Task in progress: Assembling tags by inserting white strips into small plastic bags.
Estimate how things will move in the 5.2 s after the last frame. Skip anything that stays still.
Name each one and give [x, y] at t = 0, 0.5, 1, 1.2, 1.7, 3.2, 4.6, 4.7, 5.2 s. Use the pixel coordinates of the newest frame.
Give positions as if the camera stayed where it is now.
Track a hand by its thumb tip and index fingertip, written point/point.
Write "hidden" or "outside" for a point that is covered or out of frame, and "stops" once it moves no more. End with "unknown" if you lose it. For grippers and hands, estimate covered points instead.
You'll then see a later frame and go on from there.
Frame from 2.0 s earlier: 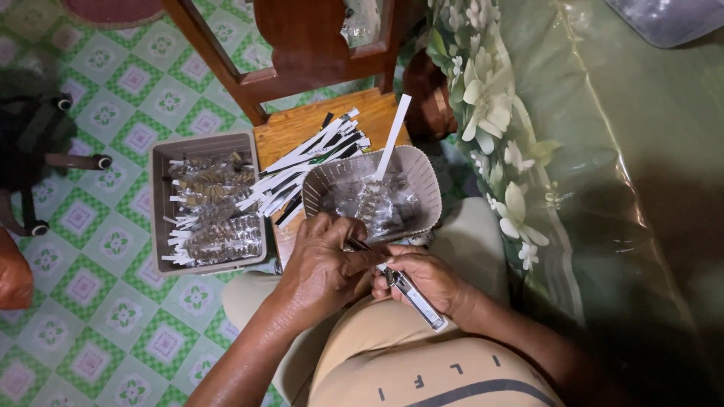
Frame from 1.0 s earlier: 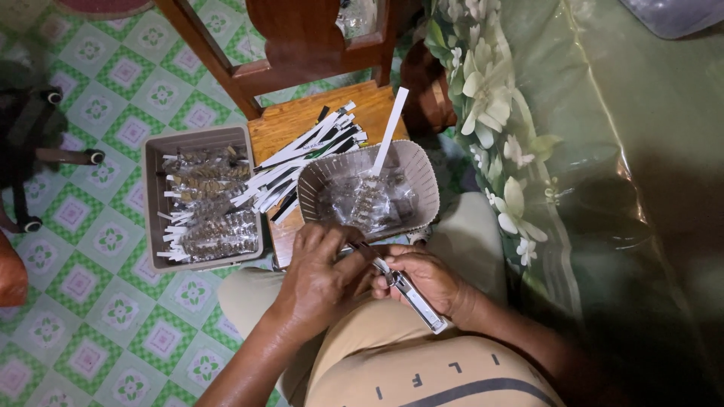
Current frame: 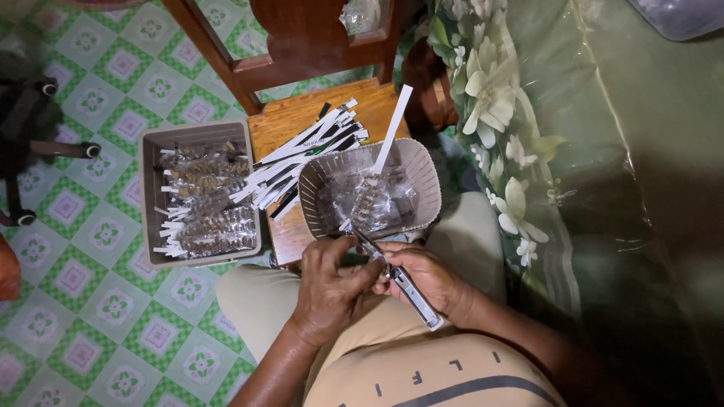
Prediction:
metal stapler: [405, 285] [401, 282] [403, 281] [402, 280] [400, 280] [390, 282] [370, 245] [372, 248] [354, 243]
left hand: [388, 283]/[378, 258] [354, 260]/[360, 248] [376, 281]/[374, 256] [365, 269]/[366, 249] [351, 262]/[352, 235] [346, 247]/[353, 240] [338, 251]/[355, 236] [367, 265]/[365, 234] [356, 260]/[358, 228]
right hand: [386, 259]/[375, 246] [385, 259]/[365, 248] [389, 259]/[377, 252] [389, 260]/[379, 253] [387, 260]/[376, 253] [378, 259]/[362, 249] [370, 266]/[377, 217] [370, 268]/[376, 219] [389, 261]/[397, 217]

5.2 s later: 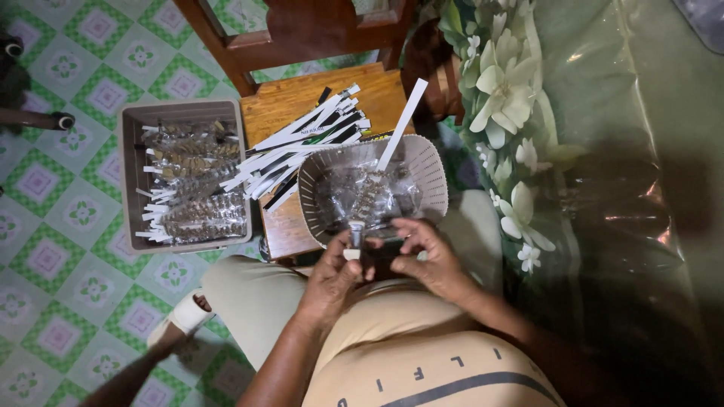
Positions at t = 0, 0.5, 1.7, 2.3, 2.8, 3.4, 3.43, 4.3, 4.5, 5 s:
metal stapler: [355, 243] [308, 238] [326, 244] [326, 251] [322, 246] [311, 258] [309, 258] [298, 255] [296, 245] [338, 243]
left hand: [357, 262]/[360, 227] [316, 251]/[309, 229] [338, 260]/[321, 229] [313, 240]/[331, 229] [342, 255]/[330, 243] [330, 264]/[320, 245] [328, 264]/[319, 246] [319, 256]/[287, 246] [319, 241]/[317, 238] [365, 243]/[355, 238]
right hand: [391, 262]/[400, 215] [446, 201]/[443, 186] [393, 193]/[399, 176] [387, 174]/[389, 172] [385, 209]/[392, 199] [397, 200]/[401, 197] [398, 200]/[400, 198] [387, 207]/[384, 210] [389, 203]/[382, 205] [368, 238]/[364, 235]

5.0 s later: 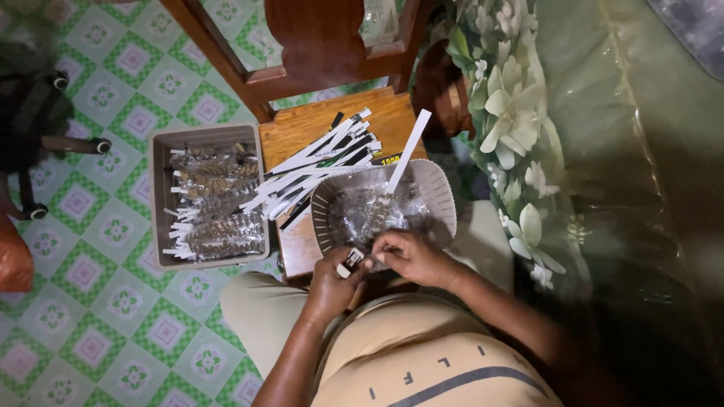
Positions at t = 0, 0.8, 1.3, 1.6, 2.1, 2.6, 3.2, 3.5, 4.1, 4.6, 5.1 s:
metal stapler: [350, 262] [286, 286] [274, 306] [274, 308] [269, 308] [271, 305] [301, 308] [326, 339] [410, 333] [424, 312] [428, 305]
white strip with small plastic bags attached: [391, 187] [399, 175] [392, 179] [388, 187] [390, 191] [390, 193] [394, 133] [393, 115] [483, 127] [486, 133] [482, 133]
left hand: [375, 263]/[366, 257] [307, 278]/[297, 285] [291, 297]/[290, 280] [293, 298]/[290, 299] [285, 297]/[287, 284] [289, 294]/[287, 301] [319, 298]/[318, 295] [339, 322]/[340, 315] [417, 299]/[414, 297] [439, 286]/[425, 281] [434, 278]/[430, 274]
right hand: [378, 257]/[375, 254] [411, 188]/[404, 175] [390, 183]/[392, 182] [384, 194]/[390, 190] [387, 199]/[387, 195] [388, 203]/[387, 197] [420, 146]/[406, 132] [398, 120]/[395, 111] [491, 134]/[486, 130] [490, 143]/[481, 137] [485, 142]/[481, 141]

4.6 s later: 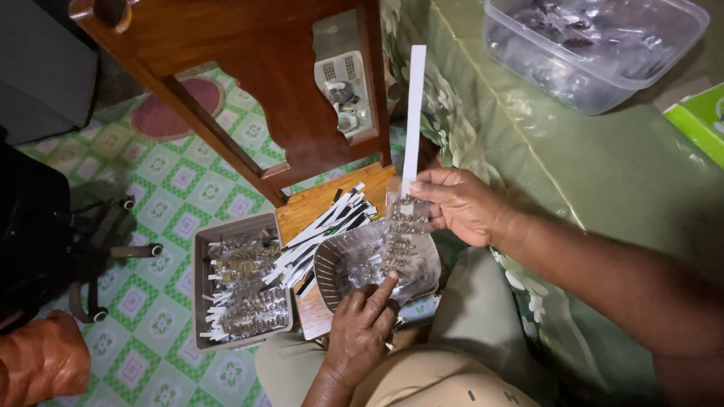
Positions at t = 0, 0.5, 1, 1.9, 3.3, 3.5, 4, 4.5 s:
white strip with small plastic bags attached: [408, 184] [408, 185] [407, 187] [408, 188] [402, 196] [402, 197] [401, 198] [396, 209]
left hand: [400, 311]/[389, 309] [395, 305]/[393, 303] [405, 309]/[396, 302] [419, 318]/[396, 304] [419, 315]/[398, 307] [419, 314]/[398, 306] [400, 307]/[394, 310] [424, 320]/[392, 293]
right hand: [413, 191]/[408, 188] [411, 191]/[410, 191] [412, 192]/[409, 191] [412, 193]/[411, 192] [406, 205]/[406, 206] [406, 205]/[405, 205] [405, 208]/[403, 208] [401, 216]/[396, 217]

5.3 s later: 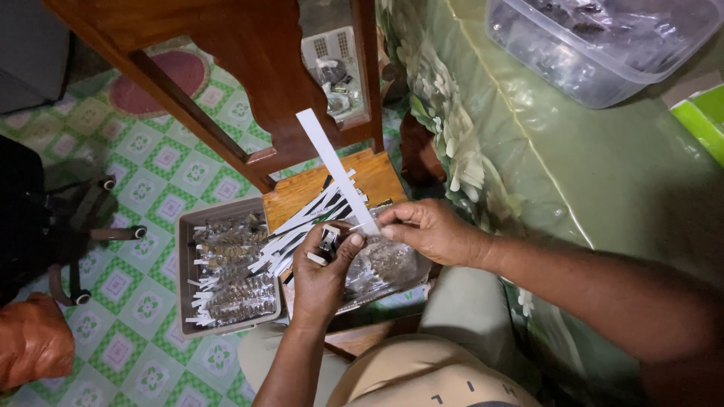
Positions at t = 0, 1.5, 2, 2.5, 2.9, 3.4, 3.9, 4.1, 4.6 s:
metal stapler: [326, 243] [343, 242] [339, 241] [338, 241] [340, 242] [331, 242] [341, 248] [350, 246] [354, 245]
white strip with small plastic bags attached: [368, 224] [372, 225] [370, 224] [371, 225] [372, 226] [377, 221] [372, 232] [366, 234] [362, 241]
left hand: [360, 235]/[352, 226] [380, 232]/[375, 229] [376, 230]/[370, 229] [376, 227]/[368, 233] [381, 227]/[373, 230] [347, 236]/[348, 232] [355, 262]/[339, 230] [369, 255]/[352, 237] [372, 259]/[352, 228]
right hand: [387, 232]/[374, 221] [386, 237]/[381, 228] [381, 241]/[377, 231] [384, 232]/[376, 225] [385, 234]/[380, 227] [388, 228]/[384, 220] [387, 236]/[382, 230] [386, 238]/[380, 232] [382, 239]/[375, 237]

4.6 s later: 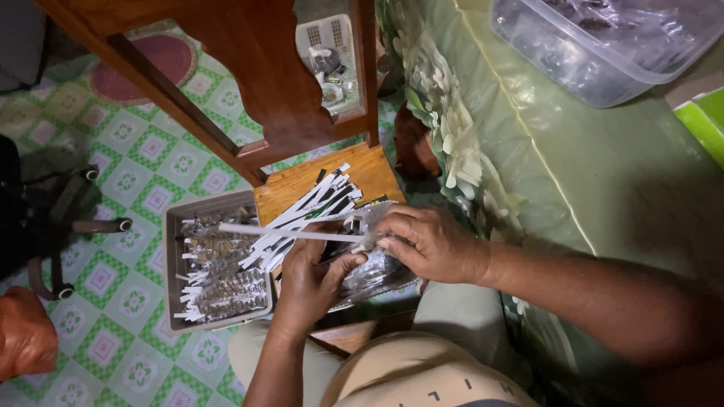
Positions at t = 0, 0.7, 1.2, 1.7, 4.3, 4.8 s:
metal stapler: [351, 243] [355, 239] [365, 243] [354, 240] [408, 252] [414, 253]
white strip with small plastic bags attached: [360, 239] [360, 243] [366, 248] [374, 227] hidden hidden
left hand: [369, 257]/[349, 225] [363, 253]/[349, 241] [375, 258]/[361, 249] [366, 252]/[355, 230] [407, 249]/[409, 243] [409, 251]/[412, 247]
right hand: [380, 237]/[373, 234] [379, 246]/[369, 231] [377, 252]/[366, 232] [381, 232]/[368, 211] unknown

